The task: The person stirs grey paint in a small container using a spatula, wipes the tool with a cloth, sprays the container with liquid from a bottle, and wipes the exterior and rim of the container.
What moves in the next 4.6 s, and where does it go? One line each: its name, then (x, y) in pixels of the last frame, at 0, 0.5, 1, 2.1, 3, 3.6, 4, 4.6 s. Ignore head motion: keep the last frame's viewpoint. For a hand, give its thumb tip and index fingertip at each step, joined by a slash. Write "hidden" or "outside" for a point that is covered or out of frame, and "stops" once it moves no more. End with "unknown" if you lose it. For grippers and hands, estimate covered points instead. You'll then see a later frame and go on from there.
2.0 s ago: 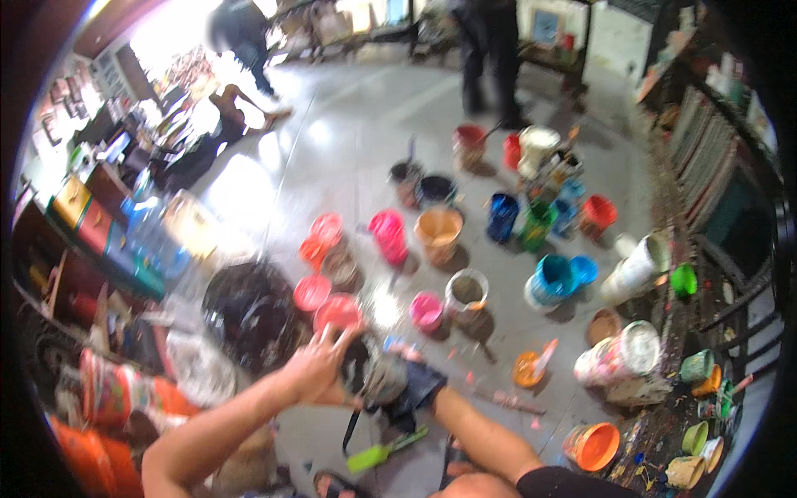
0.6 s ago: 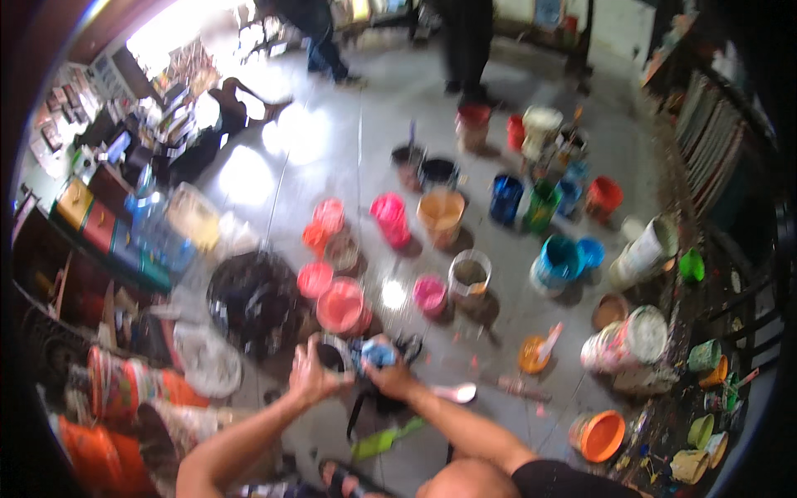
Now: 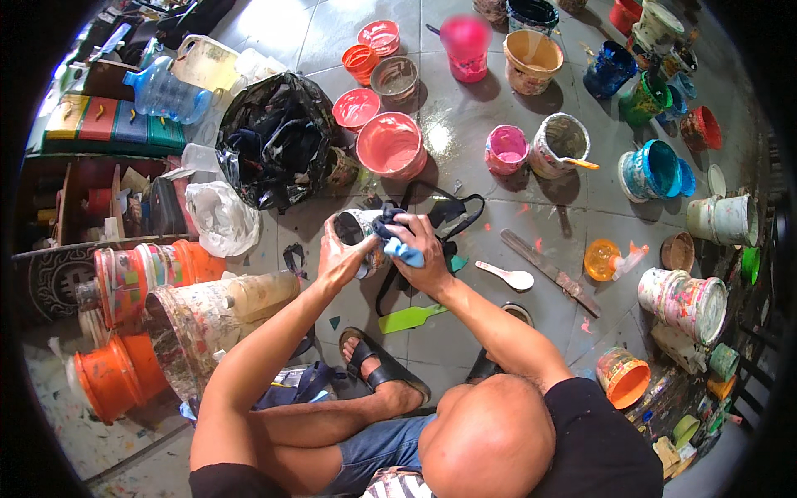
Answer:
small white tub of grey paint: (359, 237) (356, 232) (351, 249) (349, 244) (343, 248) (366, 247) (365, 239) (354, 237)
navy and light blue cloth: (398, 239) (404, 225) (369, 217) (391, 235) (374, 241) (400, 212) (400, 229) (375, 267)
left hand: (377, 238)/(344, 214) (376, 245)/(334, 211) (374, 275)/(343, 222) (364, 258)/(320, 225) (351, 227)/(332, 236) (365, 231)/(333, 237) (334, 220)/(351, 235) (324, 218)/(355, 230)
right hand: (395, 249)/(395, 225) (394, 219)/(395, 212) (360, 217)/(364, 201) (382, 243)/(378, 226) (375, 250)/(370, 228) (389, 215)/(393, 204) (389, 234)/(393, 215) (364, 275)/(375, 255)

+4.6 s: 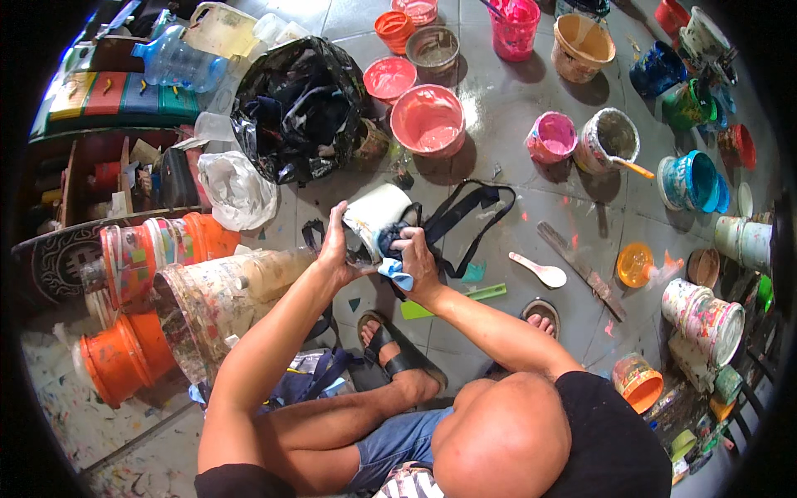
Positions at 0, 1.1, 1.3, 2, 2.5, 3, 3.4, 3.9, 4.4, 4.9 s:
small white tub of grey paint: (376, 219) (418, 256) (415, 260) (408, 246) stops
navy and light blue cloth: (397, 253) (446, 226) (449, 237) (530, 262) (552, 256) (537, 251) (525, 257) (533, 249) (551, 240) (538, 270)
left hand: (343, 197)/(377, 211) (416, 292)/(412, 209) (412, 296)/(416, 214) (506, 250)/(487, 246) (542, 246)/(526, 233) (528, 239)/(515, 251) (504, 230)/(516, 238) (531, 250)/(527, 255) (541, 259)/(536, 253) (536, 285)/(531, 239)
right hand: (385, 261)/(398, 240) (426, 221)/(431, 210) (431, 221)/(433, 210) (550, 239)/(539, 225) (547, 242)/(538, 234) (539, 256)/(545, 237) (551, 250)/(567, 231) (547, 237)/(547, 235) (574, 213)/(563, 209) (542, 254)/(545, 249)

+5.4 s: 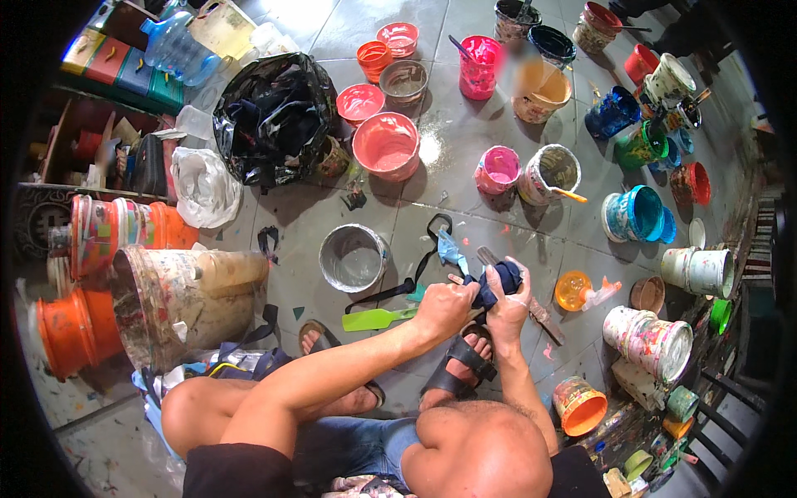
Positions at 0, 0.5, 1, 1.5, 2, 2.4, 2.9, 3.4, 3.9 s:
small white tub of grey paint: (354, 258) (354, 258) (354, 258) (354, 258) (354, 258) (354, 258) (352, 261) (386, 262) (370, 255)
navy and light blue cloth: (494, 281) (497, 293) (490, 272) (509, 296) (486, 300) (423, 219) (326, 233) (362, 238) (389, 219)
left hand: (476, 309)/(470, 294) (484, 318)/(504, 272) (482, 294)/(482, 250) (492, 321)/(510, 278) (358, 353)/(346, 332) (374, 297)/(339, 265) (383, 279)/(348, 233) (405, 282)/(382, 236) (389, 278)/(355, 237)
right hand: (493, 268)/(506, 261) (513, 279)/(494, 278) (483, 278)/(497, 254) (489, 311)/(482, 300) (484, 321)/(490, 275) (441, 228)/(416, 189) (355, 239)/(324, 216) (377, 237)/(355, 223) (386, 224)/(386, 207)

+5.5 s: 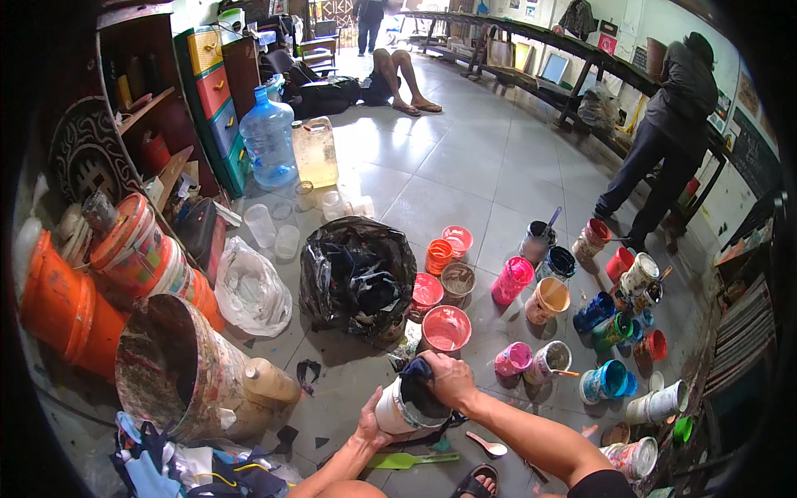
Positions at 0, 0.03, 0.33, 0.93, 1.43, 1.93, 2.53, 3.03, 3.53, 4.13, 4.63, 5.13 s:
small white tub of grey paint: (411, 406) (412, 406) (409, 413) (404, 409) (404, 403) (396, 397) (415, 411) (399, 413) (413, 415) (406, 417) stops
navy and light blue cloth: (420, 376) (420, 376) (430, 390) (440, 403) (446, 413) (445, 403) (430, 381) (425, 395) (409, 393) (399, 391) (403, 388) (407, 387)
left hand: (381, 389)/(409, 389) (381, 388)/(409, 388) (381, 395)/(406, 395) (378, 393)/(397, 388) (375, 386)/(392, 378) (350, 360)/(394, 353) (389, 380)/(412, 378) (376, 380)/(397, 383) (378, 396)/(375, 389) (385, 397)/(381, 384) (386, 384)/(382, 376) (401, 380)/(388, 377)
right hand: (422, 376)/(423, 362) (422, 375)/(424, 361) (430, 389)/(426, 372) (440, 397)/(436, 391) (441, 405)/(433, 403) (442, 403)/(438, 389) (437, 385)/(438, 366) (431, 401)/(424, 383) (428, 392)/(419, 385) (417, 392)/(413, 384) stops

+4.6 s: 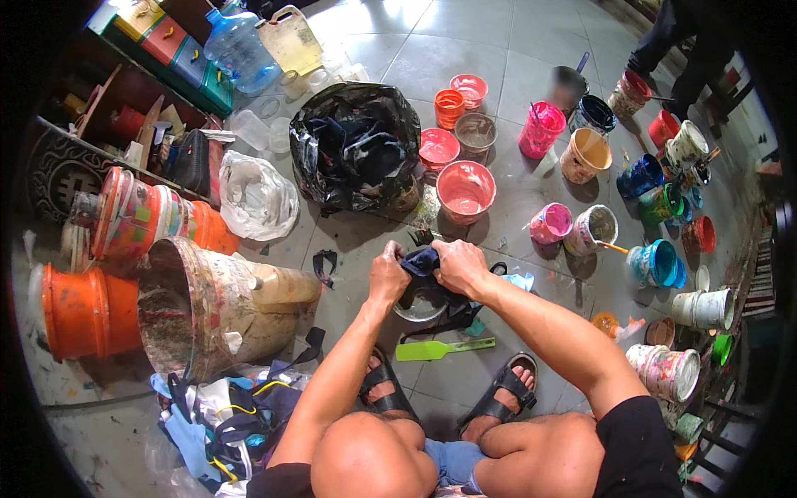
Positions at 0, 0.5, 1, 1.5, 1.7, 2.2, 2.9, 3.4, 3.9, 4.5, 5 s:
small white tub of grey paint: (421, 295) (426, 295) (422, 296) (427, 299) (423, 303) (420, 299) (396, 309) (402, 317) (398, 318) (400, 334) (401, 317)
navy and light blue cloth: (422, 264) (428, 262) (429, 266) (440, 275) (445, 286) (440, 327) (400, 283) (396, 288) (394, 288) (417, 316) (407, 288)
left hand: (405, 261)/(399, 253) (419, 255)/(406, 253) (404, 239)/(401, 261) (410, 236)/(402, 258) (412, 240)/(400, 258) (408, 238)/(399, 260) (380, 251)/(371, 267) (382, 262)/(382, 272) (379, 263)/(381, 277) (393, 279)/(385, 284) (360, 272)/(370, 293)
right hand: (442, 267)/(439, 254) (443, 269)/(439, 254) (438, 276)/(438, 258) (450, 285)/(452, 271) (452, 295)/(455, 285) (437, 333)/(443, 325) (411, 292)/(407, 279) (410, 294)/(397, 281) (408, 295)/(395, 283) (426, 330)/(431, 315) (418, 298)/(418, 279)

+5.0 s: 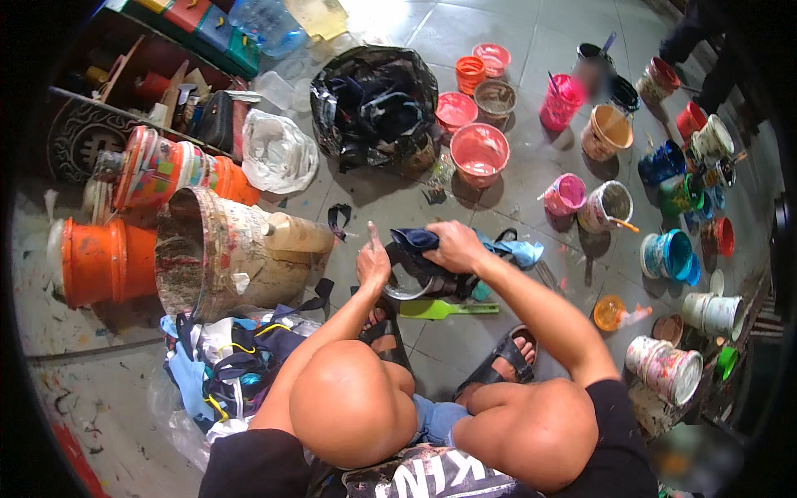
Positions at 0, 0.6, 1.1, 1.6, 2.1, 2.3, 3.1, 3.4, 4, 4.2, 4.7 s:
small white tub of grey paint: (408, 273) (419, 262) (431, 254) (431, 251) (433, 245) (437, 224) (422, 231) (423, 238) (419, 235) (417, 235) (426, 222)
navy and light blue cloth: (416, 243) (418, 223) (435, 220) (456, 247) (461, 248) (457, 246) (440, 207) (440, 208) (447, 240) (448, 238) (444, 274)
left hand: (372, 224)/(381, 246) (399, 200)/(395, 218) (403, 191)/(393, 208) (395, 189)/(392, 215) (375, 210)/(392, 231) (378, 211)/(397, 232) (421, 171)/(404, 183) (401, 176)/(397, 198) (381, 186)/(382, 212) (366, 208)/(379, 234) (367, 220)/(390, 242)
right hand: (426, 253)/(428, 235) (427, 232)/(422, 215) (445, 225)/(443, 209) (457, 259)/(462, 245) (459, 260)/(465, 250) (453, 259)/(459, 251) (453, 218)/(449, 202) (444, 219)/(448, 204) (446, 250)/(452, 241) (446, 250)/(452, 241) (449, 287)/(449, 272)

